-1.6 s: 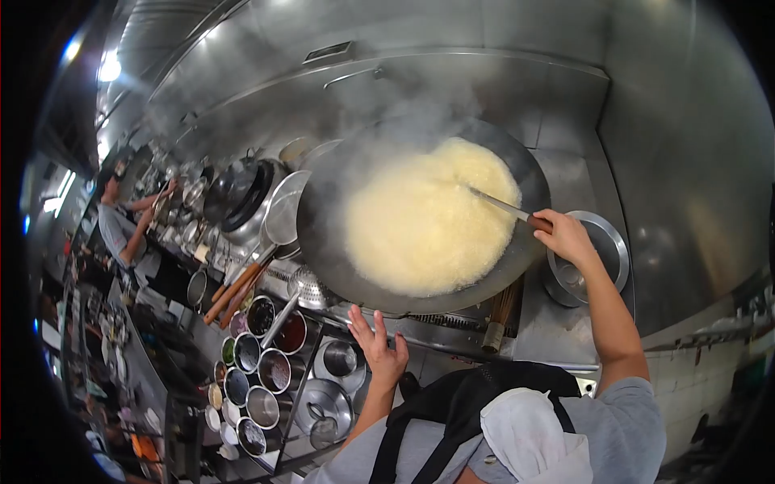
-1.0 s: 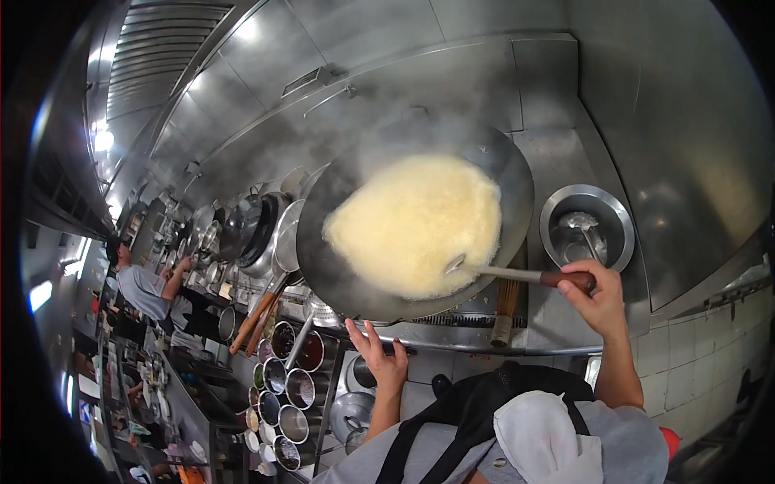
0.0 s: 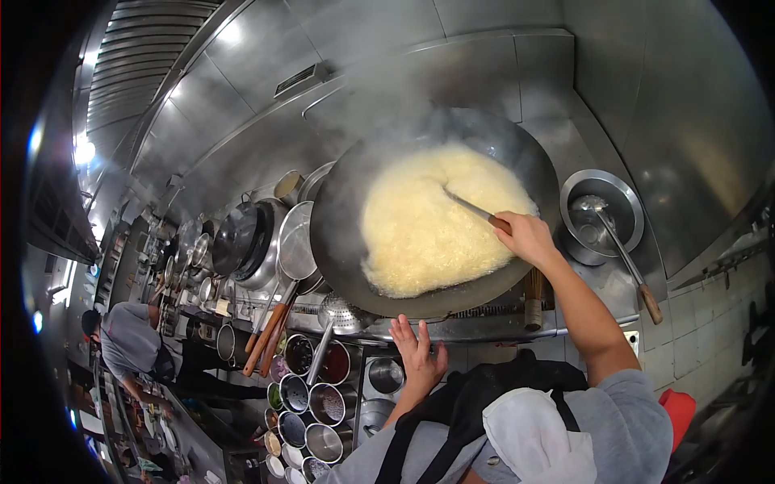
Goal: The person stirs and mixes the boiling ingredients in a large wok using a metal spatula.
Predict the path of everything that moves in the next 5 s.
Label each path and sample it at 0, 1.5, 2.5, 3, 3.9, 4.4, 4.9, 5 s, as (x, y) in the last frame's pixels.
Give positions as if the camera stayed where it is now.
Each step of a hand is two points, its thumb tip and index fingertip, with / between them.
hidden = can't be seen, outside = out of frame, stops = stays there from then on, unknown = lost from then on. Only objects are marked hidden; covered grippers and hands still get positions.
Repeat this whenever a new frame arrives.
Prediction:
long metal spatula with wooden handle: (470, 207) (470, 187) (548, 242) (454, 249) (461, 248) (499, 287) (482, 220) (469, 210)
right hand: (498, 229)/(499, 217) (500, 199)/(500, 186) (598, 257)/(598, 238) (492, 256)/(493, 242) (497, 265)/(500, 249) (559, 314)/(560, 294) (523, 232)/(521, 217) (505, 220)/(504, 207)

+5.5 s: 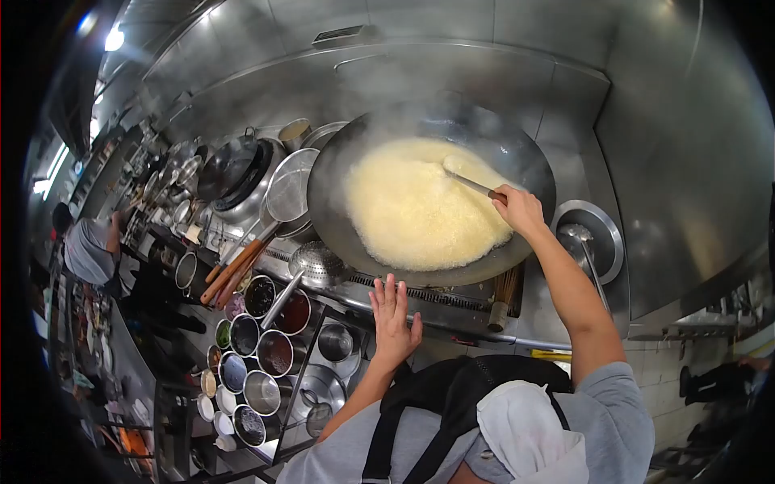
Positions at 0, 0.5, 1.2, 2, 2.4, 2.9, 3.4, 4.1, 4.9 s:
long metal spatula with wooden handle: (470, 184) (543, 238) (531, 245) (528, 243) (549, 258) (507, 235) (442, 176) (464, 220) (461, 234)
left hand: (415, 314)/(402, 278) (429, 308)/(404, 277) (427, 304)/(404, 276) (425, 302)/(405, 275) (421, 304)/(403, 276) (415, 312)/(403, 281) stops
right hand: (496, 200)/(499, 190) (586, 262)/(586, 246) (567, 316)/(563, 305) (570, 313)/(566, 305) (605, 300)/(603, 284) (553, 254)/(553, 236) (466, 197)/(467, 184) (496, 248)/(498, 230) (504, 257)/(503, 242)

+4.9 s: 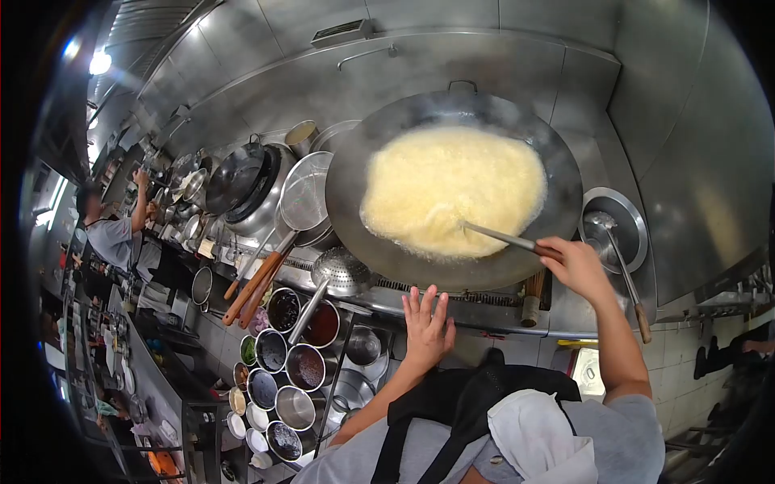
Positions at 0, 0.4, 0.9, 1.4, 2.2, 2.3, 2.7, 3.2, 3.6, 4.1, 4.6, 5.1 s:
long metal spatula with wooden handle: (499, 236) (472, 177) (495, 209) (509, 264) (534, 193) (522, 183) (469, 173) (495, 229) (570, 248) (547, 255) (464, 199) (508, 193)
left hand: (448, 319)/(445, 290) (450, 319)/(445, 291) (450, 318)/(445, 290) (450, 316)/(445, 289) (445, 320)/(443, 290) (445, 320)/(442, 291) (443, 318)/(442, 290) (449, 316)/(444, 289) (445, 313)/(443, 287) (445, 312)/(446, 289) (442, 315)/(444, 290) (438, 322)/(444, 309)
right hand: (545, 258)/(543, 242) (501, 198)/(502, 186) (527, 234)/(528, 220) (559, 294)/(558, 275) (571, 219)/(569, 201) (558, 207)/(555, 190) (497, 196)/(496, 180) (538, 247)/(533, 229) (614, 269)/(608, 248) (602, 267)/(594, 248) (498, 218)/(496, 203) (539, 216)/(540, 201)

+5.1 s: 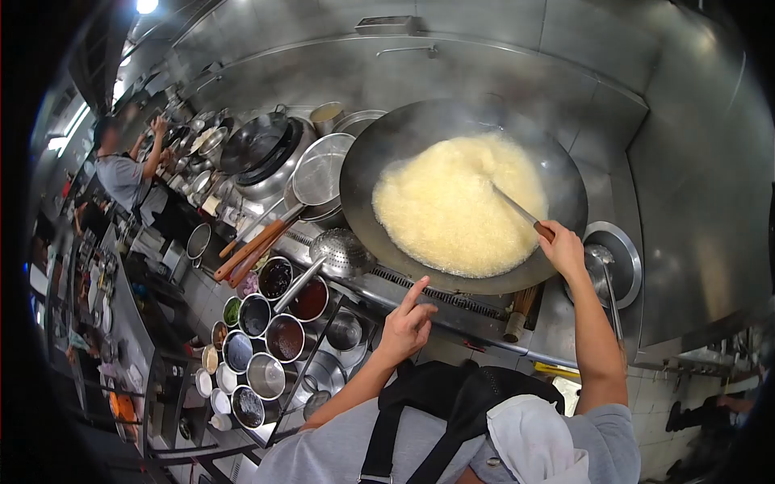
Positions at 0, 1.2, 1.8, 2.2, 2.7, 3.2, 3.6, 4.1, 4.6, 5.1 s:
long metal spatula with wooden handle: (516, 207) (569, 241) (506, 175) (537, 202) (565, 265) (480, 244) (499, 189) (527, 250) (529, 273) (537, 278)
left hand: (425, 315)/(434, 303) (428, 315)/(435, 287) (433, 318)/(435, 284) (433, 317)/(435, 282) (429, 316)/(432, 282) (427, 321)/(431, 285) (426, 321)/(431, 286) (430, 320)/(440, 290) (436, 317)/(440, 286) (453, 314)/(451, 283)
right hand: (541, 235)/(544, 220) (603, 274)/(609, 255) (530, 200)/(531, 187) (563, 228)/(565, 216) (609, 301)/(608, 279) (515, 264)/(514, 249) (518, 210)/(521, 198) (562, 281)/(563, 268) (542, 350)/(547, 335) (544, 351)/(542, 337)

